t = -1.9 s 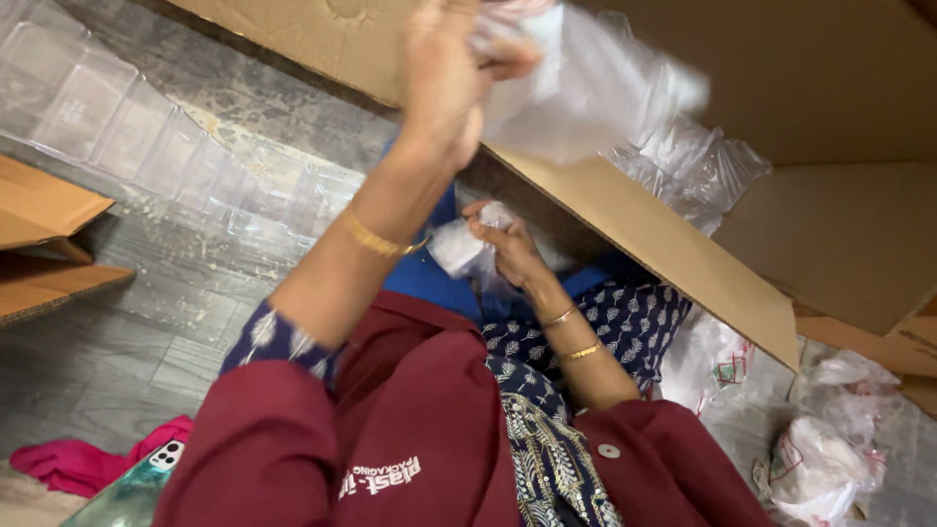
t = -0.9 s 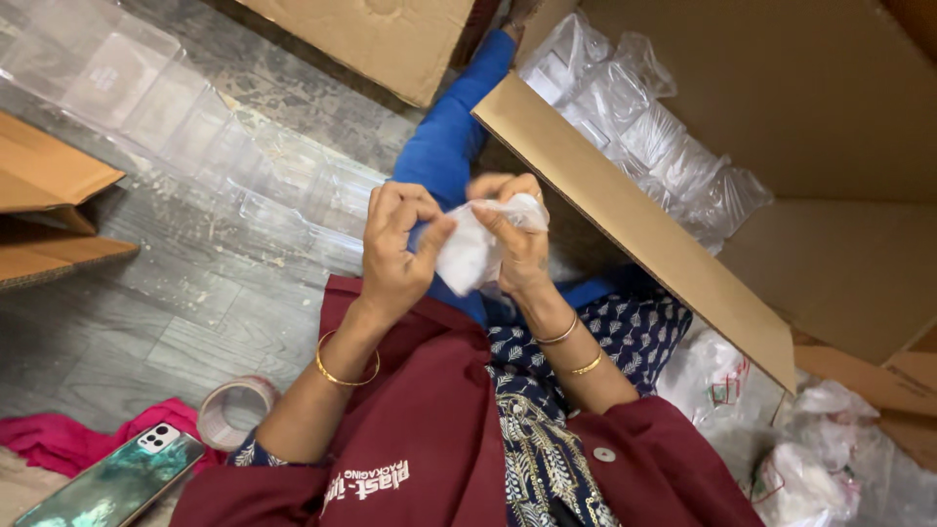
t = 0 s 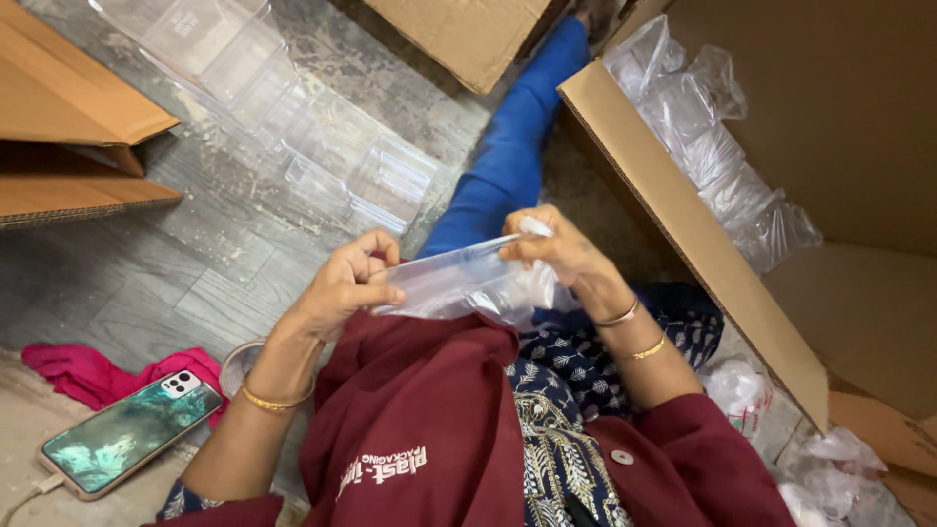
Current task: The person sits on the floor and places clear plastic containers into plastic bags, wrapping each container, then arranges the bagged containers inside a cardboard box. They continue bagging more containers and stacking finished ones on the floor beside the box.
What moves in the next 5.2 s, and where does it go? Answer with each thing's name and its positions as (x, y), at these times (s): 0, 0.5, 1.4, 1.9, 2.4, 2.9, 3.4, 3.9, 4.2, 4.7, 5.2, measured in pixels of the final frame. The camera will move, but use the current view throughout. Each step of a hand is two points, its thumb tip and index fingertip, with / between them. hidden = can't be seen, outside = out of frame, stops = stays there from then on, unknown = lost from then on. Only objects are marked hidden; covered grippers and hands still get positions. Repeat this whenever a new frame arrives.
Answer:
bunch of plastic bags: (533, 278) (533, 202) (514, 285) (503, 290) (527, 310) (504, 306) (547, 300) (549, 299) (545, 283) (538, 255) (539, 243)
clear plastic container: (389, 179) (388, 175) (466, 235) (459, 240) (476, 253) (463, 259) (453, 238) (476, 286) (498, 287) (693, 57) (738, 218)
clear plastic bag: (454, 283) (424, 214) (472, 254) (461, 258) (485, 267) (463, 284) (453, 244) (472, 290) (490, 285) (690, 57) (738, 218)
left hand: (403, 291)/(393, 264) (365, 213)/(363, 214) (417, 209)/(417, 214) (416, 209)/(416, 212) (416, 230)/(424, 239) (417, 227)/(423, 239) (417, 205)/(416, 206) (439, 221)/(448, 237) (474, 172)/(484, 192) (667, 21)/(677, 34) (531, 228)/(522, 225)
right hand: (507, 252)/(530, 253) (431, 172)/(429, 164) (505, 220)/(503, 225) (508, 228)/(504, 228) (485, 276)/(474, 259) (504, 230)/(489, 248) (501, 233)/(497, 215) (478, 263)/(478, 239) (497, 247)/(494, 227) (547, 232)/(547, 227) (542, 203)/(545, 205)

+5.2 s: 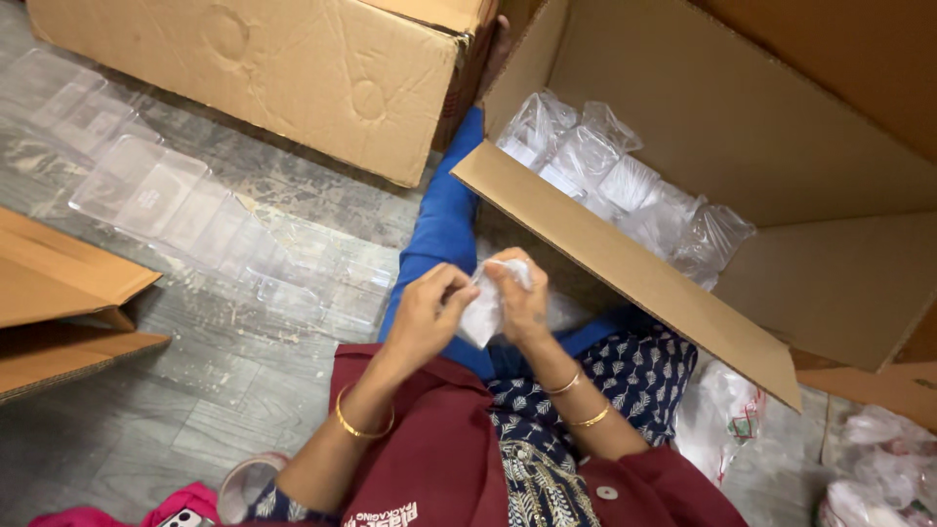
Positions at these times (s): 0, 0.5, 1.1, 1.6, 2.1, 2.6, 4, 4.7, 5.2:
bunch of plastic bags: (490, 300) (456, 300) (440, 313) (438, 316) (443, 323) (445, 311) (447, 302) (458, 310) (448, 319)
left hand: (473, 288)/(467, 288) (446, 284)/(439, 282) (421, 295)/(422, 296) (414, 295)/(409, 284) (402, 287)/(409, 287) (437, 293)/(426, 282) (398, 283)/(404, 284) (427, 295)/(427, 289) (370, 275)/(385, 277)
right hand: (487, 264)/(490, 265) (453, 272)/(456, 269) (444, 273)/(441, 284) (437, 276)/(438, 271) (448, 257)/(447, 274) (461, 260)/(452, 269) (460, 261)/(462, 263) (462, 264)/(464, 263) (461, 264)/(460, 276)

